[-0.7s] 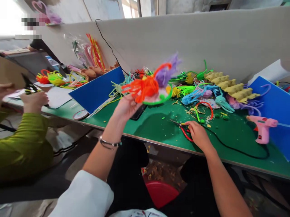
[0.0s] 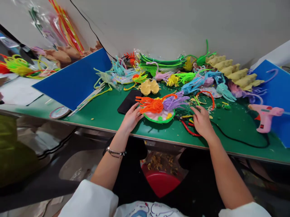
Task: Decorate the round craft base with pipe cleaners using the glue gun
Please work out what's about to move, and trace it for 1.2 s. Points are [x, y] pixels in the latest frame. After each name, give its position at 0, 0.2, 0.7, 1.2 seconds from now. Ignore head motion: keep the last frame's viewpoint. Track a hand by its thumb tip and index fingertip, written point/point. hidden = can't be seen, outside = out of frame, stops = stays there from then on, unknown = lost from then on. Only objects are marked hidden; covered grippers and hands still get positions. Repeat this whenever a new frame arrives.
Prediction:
round craft base with orange and purple pipe cleaner swans: [159, 110] [159, 109] [161, 111] [156, 100]
left hand: [143, 108]/[141, 103] [144, 106]/[140, 98] [148, 105]/[147, 102] [142, 103]/[141, 100]
right hand: [194, 115]/[189, 108] [185, 120]/[184, 114] [191, 123]/[189, 119] [189, 121]/[188, 117]

